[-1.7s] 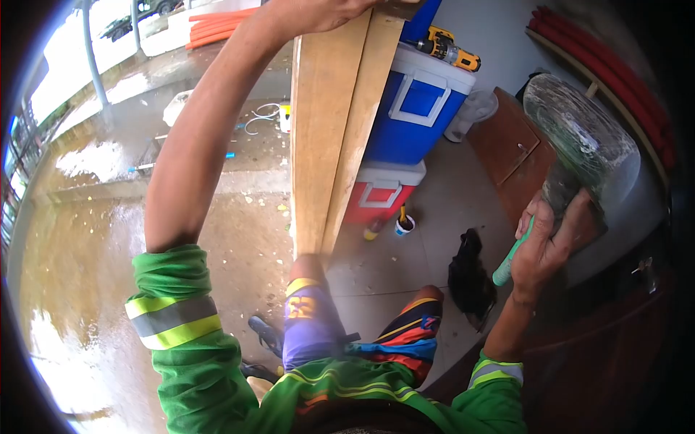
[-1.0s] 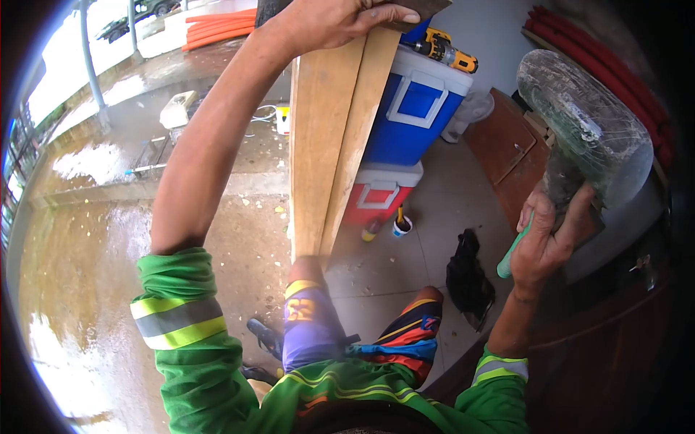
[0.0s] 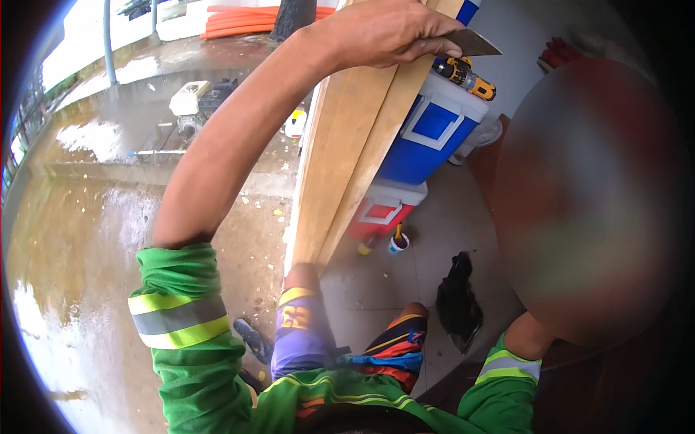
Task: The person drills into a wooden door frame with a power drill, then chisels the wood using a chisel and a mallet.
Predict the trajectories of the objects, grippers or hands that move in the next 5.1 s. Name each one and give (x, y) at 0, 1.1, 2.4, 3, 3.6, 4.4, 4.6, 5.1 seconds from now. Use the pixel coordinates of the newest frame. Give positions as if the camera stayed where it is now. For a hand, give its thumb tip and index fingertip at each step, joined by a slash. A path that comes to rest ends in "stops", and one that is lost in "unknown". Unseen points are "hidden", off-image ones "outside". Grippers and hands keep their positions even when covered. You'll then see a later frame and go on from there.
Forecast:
green-handled mallet: hidden (498, 300) (476, 293) (477, 294) (593, 253) (576, 223) (575, 217) (581, 223)
flat metal chisel blade: (465, 42) (411, 0) (474, 63) (474, 54) (474, 49) (480, 55) stops
left hand: (453, 47)/(459, 41) outside (507, 83)/(500, 69) (513, 61)/(495, 55) (508, 44)/(490, 46) (503, 63)/(501, 53) (506, 59)/(502, 50) (505, 55)/(499, 49)
right hand: (636, 206)/(636, 172) (521, 275)/(540, 252) (473, 299)/(492, 280) (472, 302)/(493, 283) (563, 263)/(604, 228) (548, 234)/(598, 211) (545, 229)/(590, 204) (554, 232)/(600, 208)

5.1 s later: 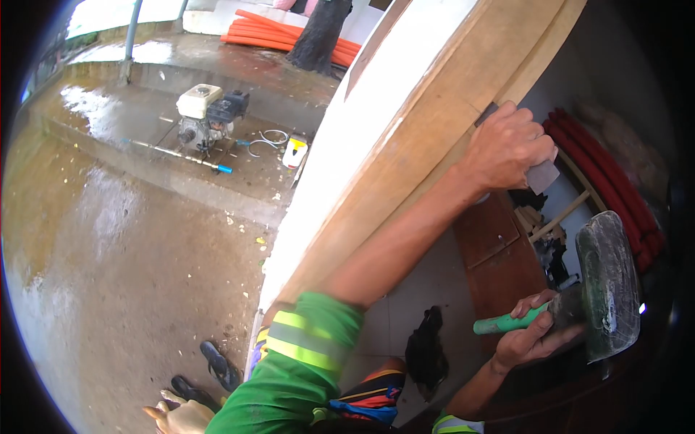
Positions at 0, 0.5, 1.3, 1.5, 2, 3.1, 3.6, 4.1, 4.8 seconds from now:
green-handled mallet: (570, 308) (572, 321) (545, 266) (563, 336) (550, 315) (557, 333) (565, 333) (565, 331) (562, 326)
flat metal chisel blade: (523, 154) (523, 153) (524, 154) (524, 152) (524, 150) (513, 176) (517, 159) (515, 163) (510, 166)
left hand: (542, 162)/(541, 157) (540, 160)/(541, 155) (541, 163)/(541, 155) (539, 163)/(538, 156) (541, 159)/(539, 153) (518, 184)/(531, 181) (522, 171)/(534, 165) (519, 180)/(532, 169) (522, 175)/(527, 172)
right hand: (550, 315)/(586, 296) (558, 327)/(568, 303) (557, 314)/(568, 282) (575, 346)/(580, 309) (542, 314)/(558, 292) (545, 338)/(576, 330) (552, 339)/(587, 335) (552, 338)/(589, 332) (548, 332)/(584, 329)

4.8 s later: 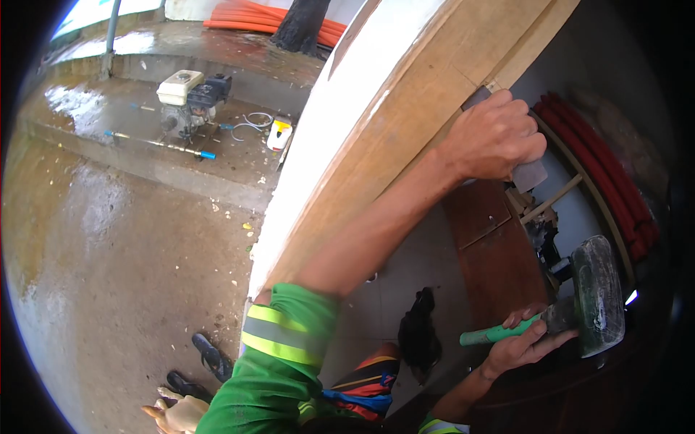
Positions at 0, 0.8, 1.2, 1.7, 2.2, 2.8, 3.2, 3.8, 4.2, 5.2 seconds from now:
green-handled mallet: (559, 316) (573, 332) (573, 331) (529, 304) (482, 334) (382, 360) (371, 366) (493, 302) (596, 230) (602, 236)
flat metal chisel blade: (506, 145) (514, 141) (514, 139) (512, 142) (491, 246) (308, 380) (324, 285) (533, 110) (518, 95) (537, 111)
left hand: (519, 156)/(524, 152) (526, 153)/(526, 147) (528, 152)/(527, 144) (524, 152)/(527, 145) (498, 268)/(504, 265) (312, 350)/(312, 358) (328, 295)/(324, 273) (546, 116)/(538, 103) (516, 99)/(502, 82) (545, 116)/(544, 103)
right hand: (545, 322)/(581, 319) (572, 348)/(565, 317) (558, 354)/(549, 309) (521, 298)/(541, 280) (478, 338)/(497, 330) (378, 362)/(392, 347) (368, 364)/(371, 357) (485, 317)/(503, 293) (590, 254)/(606, 218) (597, 257)/(616, 220)

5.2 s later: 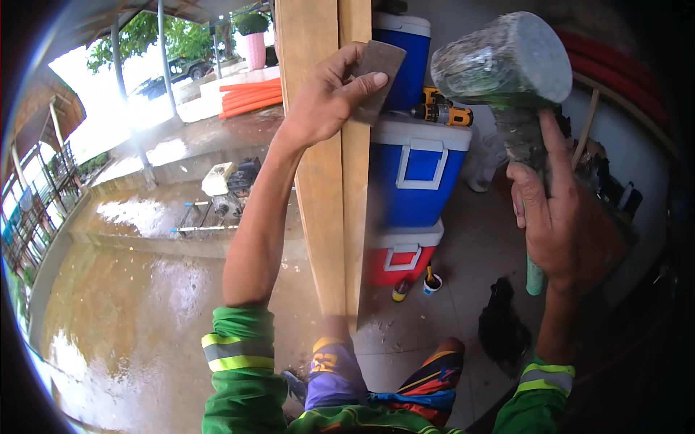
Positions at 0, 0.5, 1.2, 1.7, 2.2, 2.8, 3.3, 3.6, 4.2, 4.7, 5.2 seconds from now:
green-handled mallet: (522, 132) (503, 84) (485, 52) (526, 72) (516, 73) (511, 85) (514, 80) (512, 78) (522, 86) (532, 105) (532, 109)
flat metal chisel blade: (376, 81) (365, 76) (365, 77) (367, 75) (370, 72) (366, 71) (363, 68) (364, 72) (365, 77) (371, 80) (371, 83)
left hand: (380, 79)/(383, 67) (370, 76)/(366, 67) (365, 78)/(361, 65) (370, 76)/(364, 65) (375, 64)/(370, 51) (358, 64)/(344, 52) (368, 51)/(365, 49) (369, 58)/(366, 55) (369, 60)/(369, 52) (373, 64)/(372, 60) (373, 63)/(369, 66)
right hand: (526, 161)/(537, 100) (511, 107)/(508, 45) (479, 50)/(472, 3) (480, 25)/outside (474, 20)/outside (465, 30)/outside (474, 27)/outside (461, 17)/outside (464, 14)/outside (458, 26)/outside (462, 33)/outside

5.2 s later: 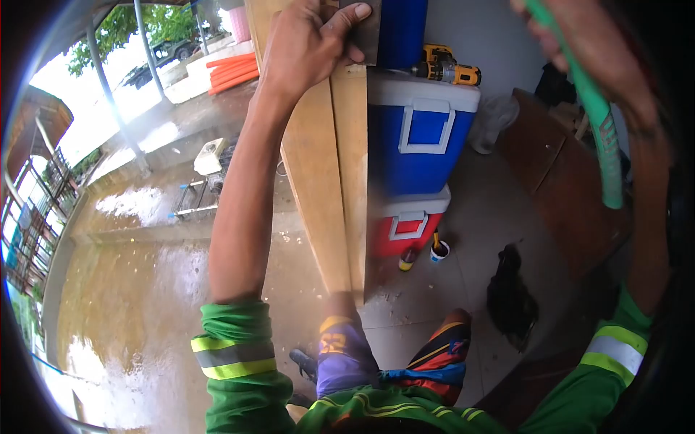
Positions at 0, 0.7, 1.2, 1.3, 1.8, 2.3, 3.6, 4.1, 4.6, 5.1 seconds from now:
green-handled mallet: (576, 71) (574, 66) (573, 59) (574, 59) (575, 59) (566, 56) (587, 63) (590, 75) (591, 61) (561, 63)
flat metal chisel blade: (364, 31) (363, 27) (367, 5) (369, 11) (354, 23) (350, 24) (349, 33) (351, 36) (351, 28) (352, 29)
left hand: (365, 8)/(360, 11) (362, 3)/(348, 15) outside outside (358, 1)/outside outside outside (351, 6)/(349, 6) (349, 7)/(350, 5) (353, 3)/outside

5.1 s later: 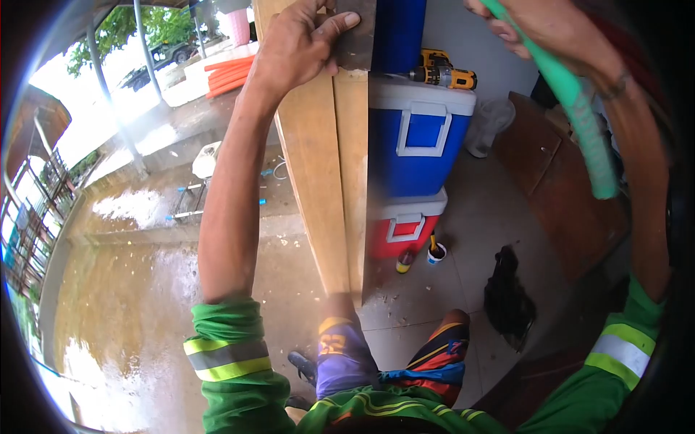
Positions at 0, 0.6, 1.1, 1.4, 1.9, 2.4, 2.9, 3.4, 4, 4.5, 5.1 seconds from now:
green-handled mallet: (552, 67) (611, 62) (562, 73) (556, 74) (547, 72) (539, 71) (526, 76) (437, 330) (424, 343) (423, 344) (441, 343)
flat metal chisel blade: (355, 35) (348, 41) (345, 43) (348, 45) (346, 52) (342, 56) (360, 51) (326, 138) (299, 95) (389, 303) (389, 303)
left hand: (357, 11)/(361, 4) (349, 14)/(345, 16) (352, 13)/(353, 11) (354, 21)/(354, 19) (354, 21)/(354, 20) (351, 24)/(348, 26) (346, 51)/(340, 54) (297, 146)/(324, 133) (336, 91)/(342, 80) (338, 94)/(337, 78) (317, 80)/(321, 71)

